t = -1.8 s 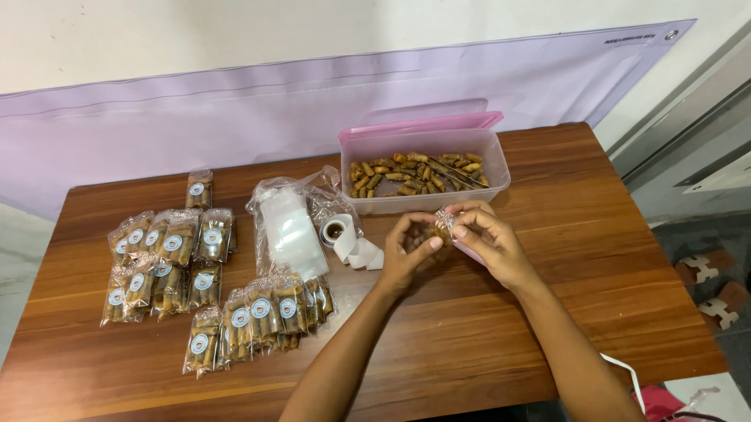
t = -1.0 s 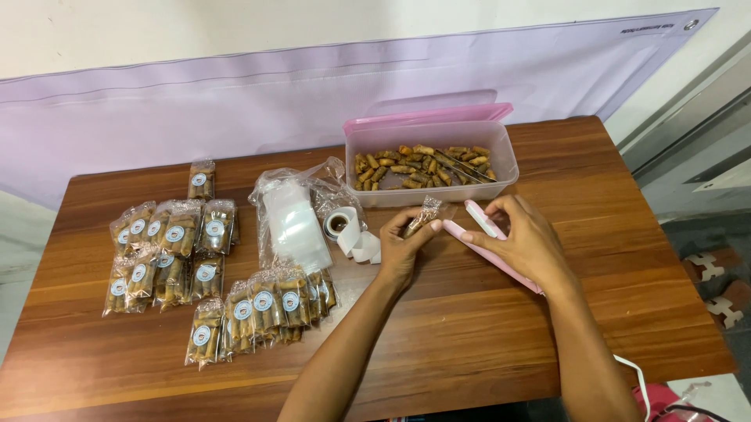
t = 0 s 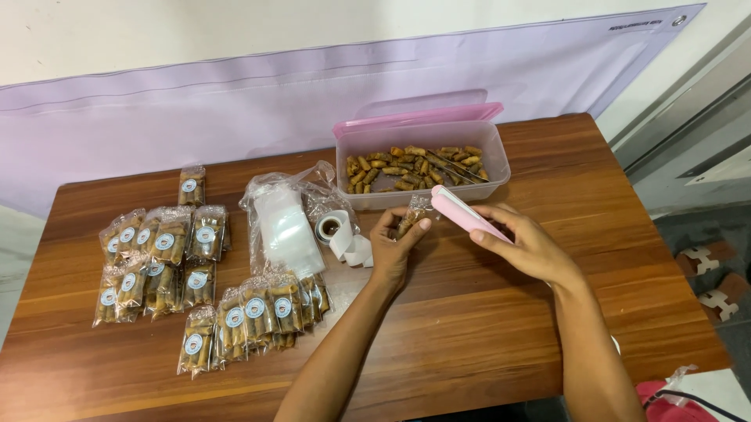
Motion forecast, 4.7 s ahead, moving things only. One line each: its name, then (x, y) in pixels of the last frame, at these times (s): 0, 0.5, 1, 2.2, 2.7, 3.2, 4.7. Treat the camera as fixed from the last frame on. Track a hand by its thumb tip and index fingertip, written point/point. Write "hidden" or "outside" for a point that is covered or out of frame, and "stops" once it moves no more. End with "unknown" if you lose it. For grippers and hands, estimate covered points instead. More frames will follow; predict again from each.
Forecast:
clear packet of fried snack rolls: (413, 219) (408, 227) (412, 224) (417, 218) (411, 227) (414, 227) (431, 228)
pink hair straightener: (483, 227) (465, 233) (463, 231) (487, 222) (464, 231) (466, 229) (539, 245)
right hand: (470, 238)/(465, 209) (454, 241)/(452, 220) (452, 236)/(452, 220) (479, 222)/(470, 207) (450, 241)/(451, 218) (453, 235)/(454, 218) (515, 245)/(545, 223)

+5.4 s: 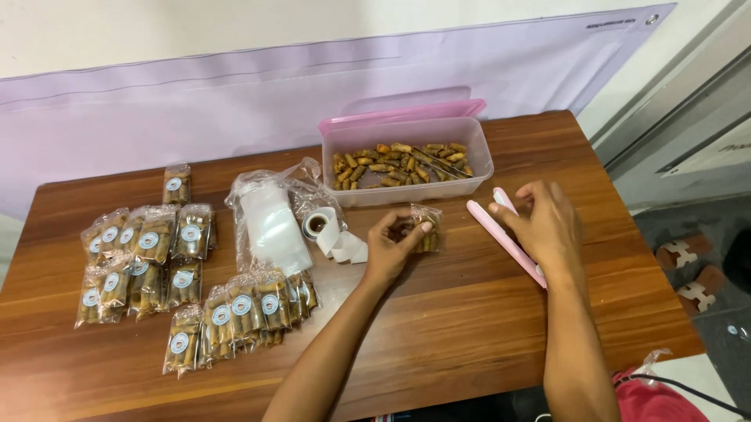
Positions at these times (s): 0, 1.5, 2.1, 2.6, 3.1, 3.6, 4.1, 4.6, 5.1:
clear packet of fried snack rolls: (424, 231) (393, 279) stops
roll of round label stickers: (318, 224) (319, 224) (332, 219) (375, 223) (372, 227) (373, 228) (370, 230) (367, 232) (333, 224)
left hand: (433, 223)/(421, 210) (342, 241)/(334, 228) (335, 242)/(335, 238) (373, 252)/(366, 249) (377, 250)/(365, 247) (372, 257)/(372, 235) (368, 255)/(366, 234) (366, 248)/(368, 237) (339, 240)/(339, 231)
right hand: (493, 212)/(520, 200) (379, 246)/(383, 236) (346, 237)/(345, 223) (375, 246)/(383, 217) (375, 243)/(383, 219) (377, 240)/(385, 221) (377, 242)/(377, 229) (379, 241)/(375, 242) (379, 227)/(378, 221)

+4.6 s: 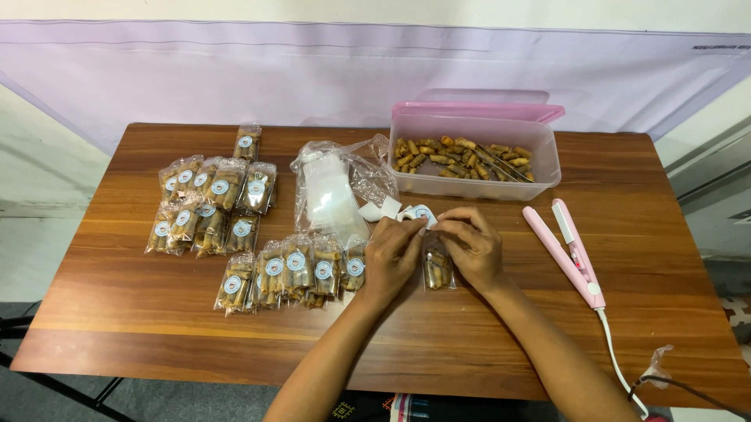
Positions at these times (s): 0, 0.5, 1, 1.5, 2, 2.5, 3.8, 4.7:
clear packet of fried snack rolls: (438, 265) (438, 265) (438, 265) (438, 265) (442, 258) (442, 238) (446, 234) (447, 232)
roll of round label stickers: (419, 218) (385, 205) (373, 211) (375, 201) stops
left hand: (423, 230)/(428, 220) (396, 218)/(399, 210) (377, 216)/(384, 214) (401, 213)/(387, 205) (441, 251)/(426, 249) (441, 229)/(423, 229) (439, 235)/(431, 232) (438, 233)/(431, 232)
right hand: (436, 226)/(432, 226) (439, 213)/(437, 208) (417, 208)/(414, 203) (444, 207)/(445, 200) (458, 229)/(460, 221) (461, 221)/(463, 213) (451, 230)/(450, 221) (466, 221)/(468, 205)

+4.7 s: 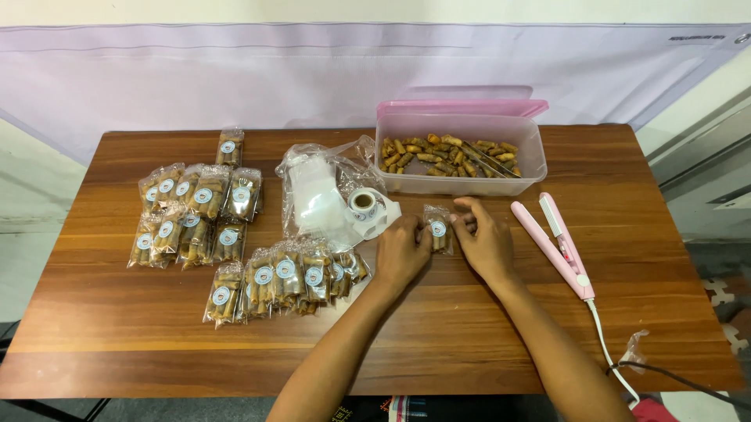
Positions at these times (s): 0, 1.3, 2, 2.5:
clear packet of fried snack rolls: (438, 230) (311, 268) hidden hidden
left hand: (428, 231)/(421, 231) (310, 279)/(304, 269) (333, 240)/(328, 232) (337, 233)/(334, 225)
right hand: (455, 218)/(457, 202) (318, 263)/(332, 257) (345, 228)/(359, 225) (348, 214)/(349, 212)

